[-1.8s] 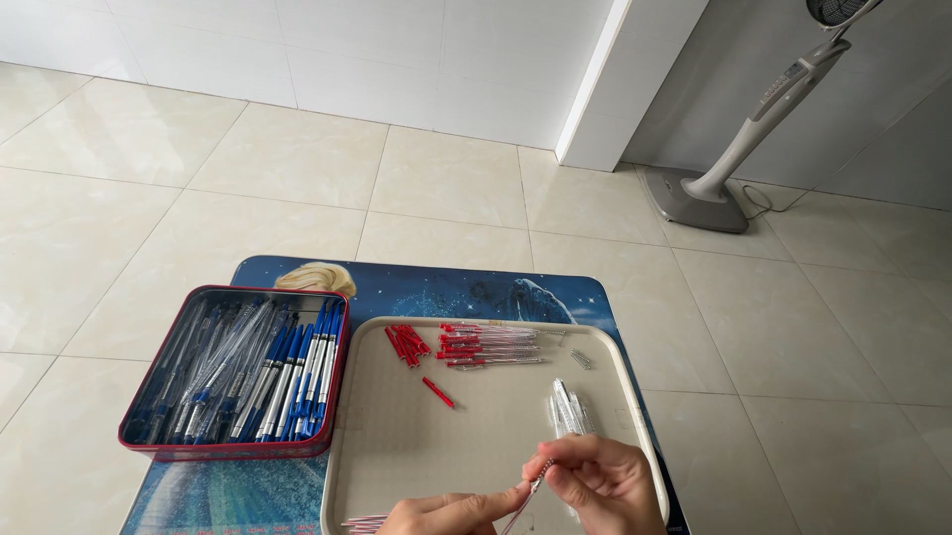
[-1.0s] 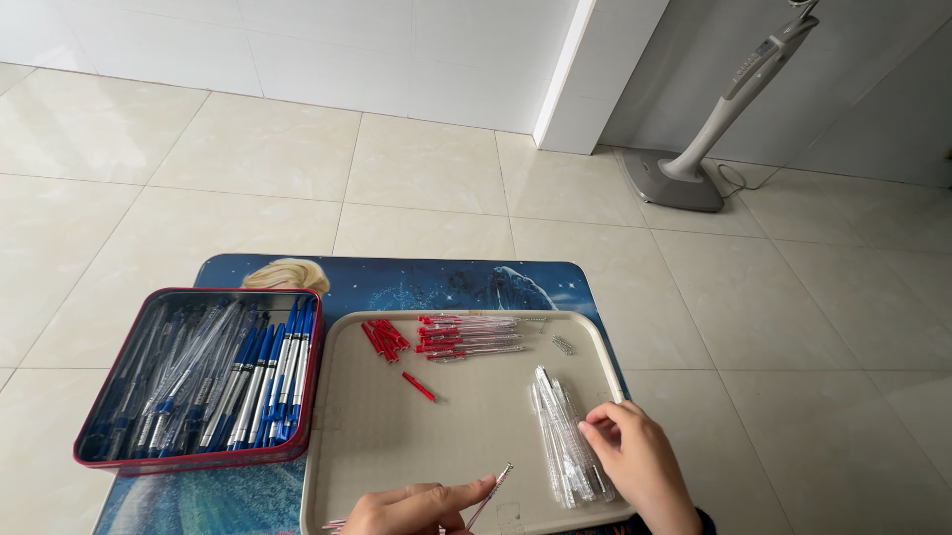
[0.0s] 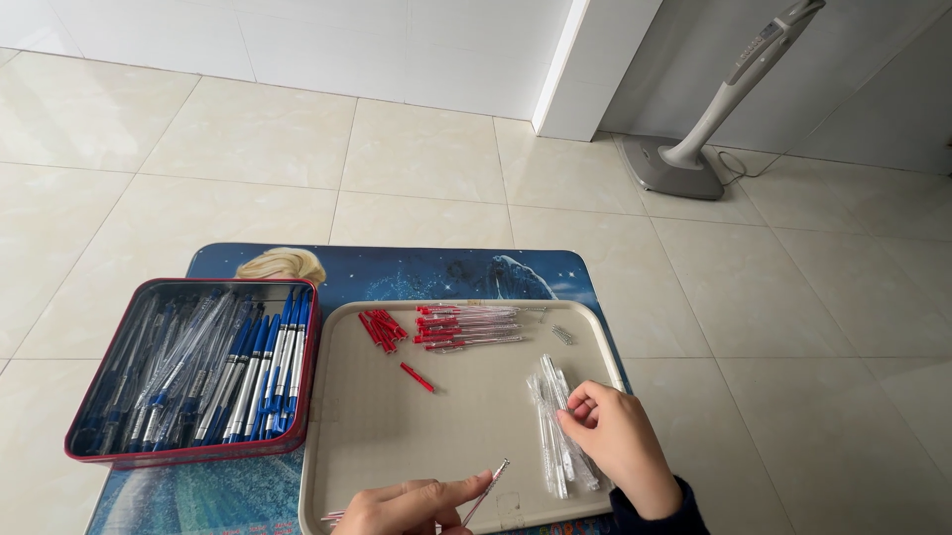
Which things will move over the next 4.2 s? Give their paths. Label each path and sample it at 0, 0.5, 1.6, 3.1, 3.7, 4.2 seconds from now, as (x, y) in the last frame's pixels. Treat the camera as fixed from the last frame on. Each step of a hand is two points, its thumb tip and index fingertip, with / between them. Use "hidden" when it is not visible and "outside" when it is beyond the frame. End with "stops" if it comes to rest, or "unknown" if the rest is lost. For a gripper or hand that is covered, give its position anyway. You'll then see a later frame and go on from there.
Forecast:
red-striped ink refill: (482, 498) (451, 488) (430, 505) (456, 431) hidden hidden
clear pen barrel: (570, 416) (557, 442) (521, 454) (501, 422) stops
red pen clicker: (418, 377) (418, 377) (418, 377) (386, 441) (406, 433) (424, 426)
small metal spring: (500, 468) (483, 453) hidden hidden hidden hidden
left hand: (473, 529)/(494, 491) (434, 509)/(463, 481) (440, 506)/(455, 479) (429, 444)/(432, 445) (410, 418)/(423, 414) (427, 442)/(425, 427)
right hand: (560, 420)/(569, 421) (575, 454)/(565, 444) (529, 452)/(519, 440) (493, 424)/(484, 415) (504, 417)/(490, 409) (506, 416)/(493, 410)

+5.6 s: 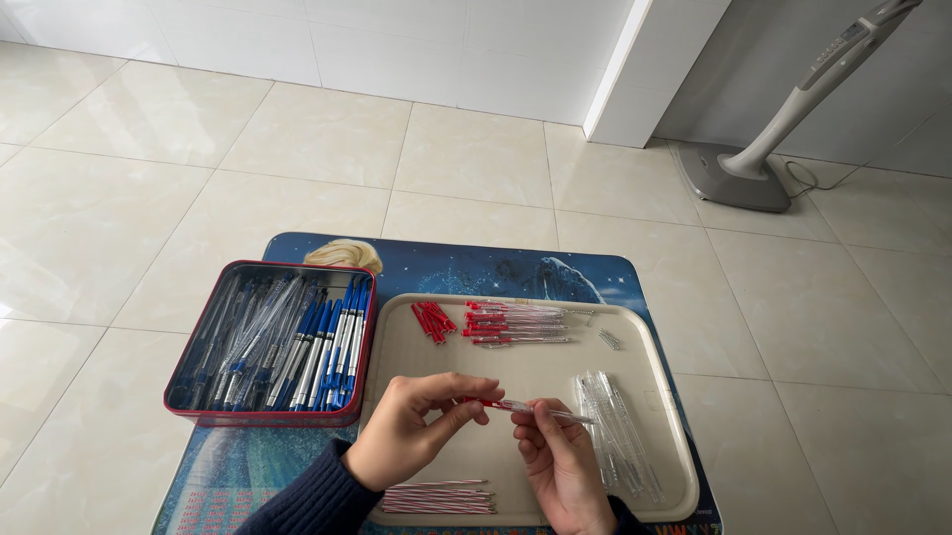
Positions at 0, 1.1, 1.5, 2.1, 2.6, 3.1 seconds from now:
clear pen barrel: (543, 412) (543, 423) (543, 426) (541, 437) (546, 435) (543, 426)
red pen clicker: (480, 401) (503, 417) (501, 421) (498, 434) (502, 431) (490, 420)
left hand: (478, 415)/(496, 389) (490, 417)/(510, 407) (487, 416)/(505, 400) (485, 436)/(508, 411) (486, 427)/(506, 406) (497, 437)/(497, 427)
right hand: (541, 410)/(530, 405) (533, 417)/(527, 419) (533, 422)/(524, 421) (525, 433)/(521, 436) (522, 430)/(515, 429) (522, 422)/(512, 420)

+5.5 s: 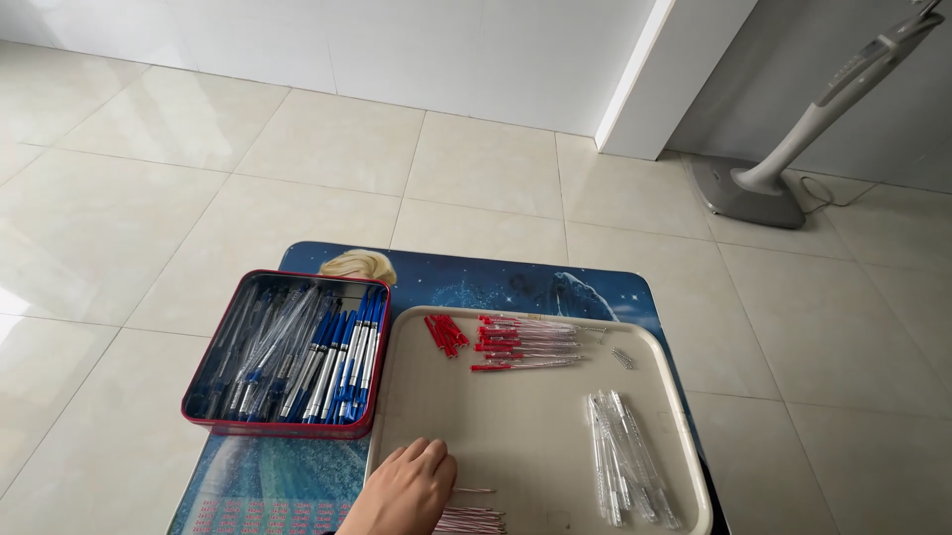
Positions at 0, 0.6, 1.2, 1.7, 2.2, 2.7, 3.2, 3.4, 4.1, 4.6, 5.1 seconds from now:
red-striped ink refill: (454, 490) (437, 429) (442, 435) (441, 438) (532, 477) (524, 477) (525, 482) (522, 486) (512, 486) (515, 488) (497, 459)
small metal spring: hidden hidden hidden (615, 370) (567, 473) (560, 474) (551, 486) (550, 486) (542, 485) (544, 489) (527, 455)
clear pen barrel: hidden hidden hidden hidden hidden hidden hidden hidden (643, 446) (648, 450) (598, 475)
left hand: (448, 479)/(443, 481) (430, 433)/(427, 435) (424, 438)/(431, 440) (426, 439)/(427, 441) (516, 467)/(485, 481) (502, 469)/(517, 466) (504, 483)/(521, 476) (502, 487)/(516, 480) (497, 490)/(513, 480) (502, 492)/(515, 483) (482, 468)/(495, 455)

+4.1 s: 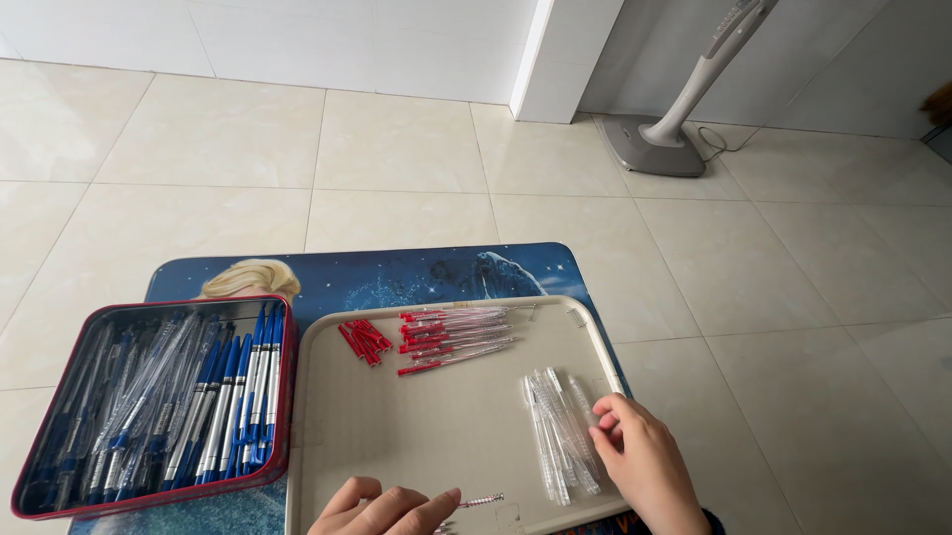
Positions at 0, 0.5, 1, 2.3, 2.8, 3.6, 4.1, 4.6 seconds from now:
red-striped ink refill: (458, 505) (462, 507) (436, 484) hidden hidden hidden hidden hidden
small metal spring: (491, 498) (493, 502) (469, 474) hidden hidden hidden hidden hidden
clear pen barrel: (593, 427) (599, 430) (550, 470) (486, 441) (487, 445) (486, 449) stops
red pen clicker: hidden hidden hidden hidden hidden (412, 480) (415, 477) (442, 464)
left hand: (442, 513)/(459, 499) (447, 515)/(462, 501) (420, 498)/(434, 481) (355, 375)/(361, 367) (348, 378)/(350, 369) (384, 496)/(401, 486) (383, 498)/(403, 488) (403, 498)/(421, 481)
right hand: (598, 439)/(596, 425) (580, 435)/(590, 432) (583, 481)/(566, 477) (487, 439)/(467, 442) (489, 443)/(470, 447) (489, 442)/(467, 443) (490, 441)/(468, 444) (482, 445)/(463, 450)

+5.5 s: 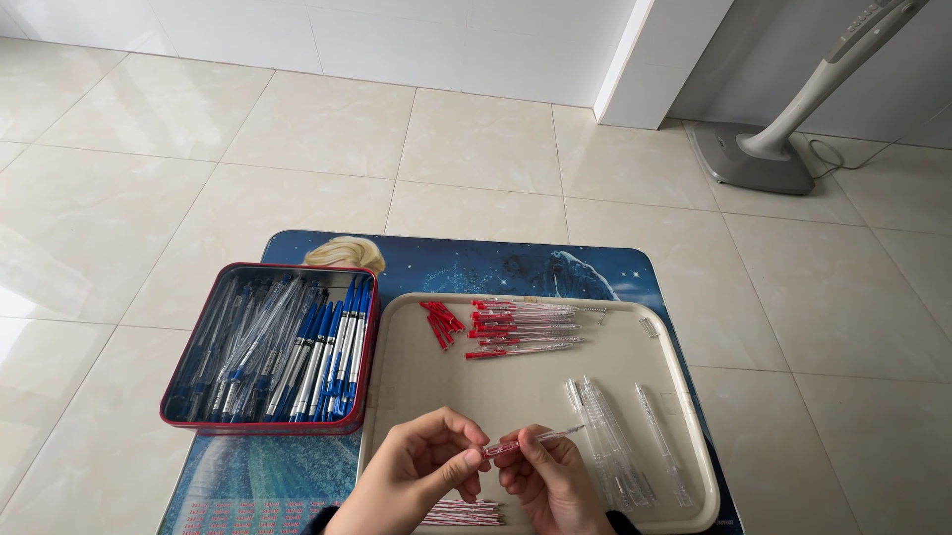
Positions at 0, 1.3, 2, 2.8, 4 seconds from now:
clear pen barrel: (535, 438) (540, 437) (544, 447) (533, 345) (522, 346)
red pen clicker: (498, 449) (496, 464) (490, 463) (493, 349) (481, 350)
left hand: (482, 461)/(481, 452) (487, 472)/(483, 465) (502, 484)/(489, 455) (475, 341)/(480, 333) (442, 474)/(431, 471)
right hand: (526, 436)/(509, 446) (513, 451)/(491, 455) (518, 451)/(493, 452) (520, 433)/(503, 413) (573, 430)/(561, 429)

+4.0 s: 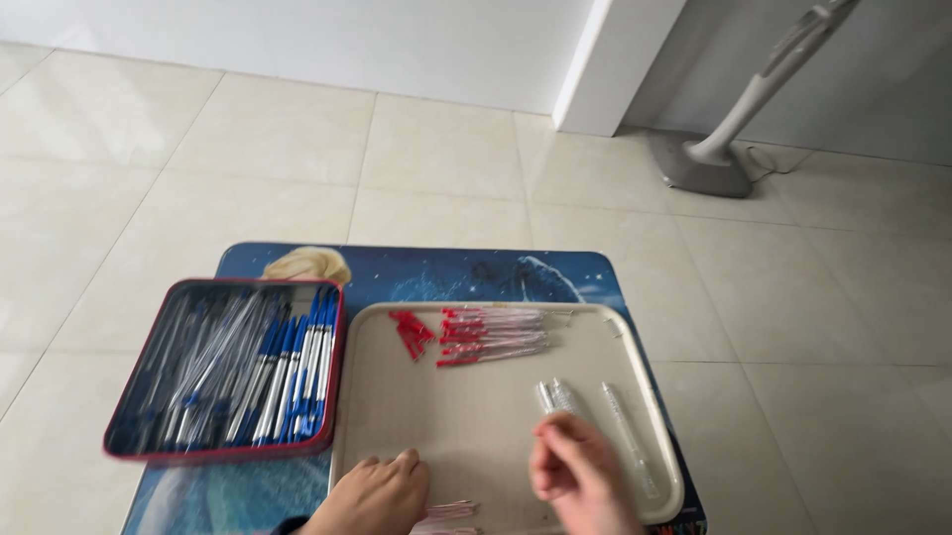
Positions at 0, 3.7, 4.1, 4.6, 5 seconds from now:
clear pen barrel: (629, 438) (629, 438) (632, 417) (633, 418) (622, 412)
small metal spring: hidden (519, 470) (520, 457) (516, 457) (535, 482)
left hand: (418, 492)/(406, 490) (499, 499)/(506, 487) (505, 506)/(512, 486) (500, 509)/(508, 487) (513, 495)/(502, 506)
right hand: (550, 436)/(539, 435) (607, 436)/(598, 421) (625, 438)/(633, 429) (598, 441)/(602, 434) (618, 412)/(596, 409)

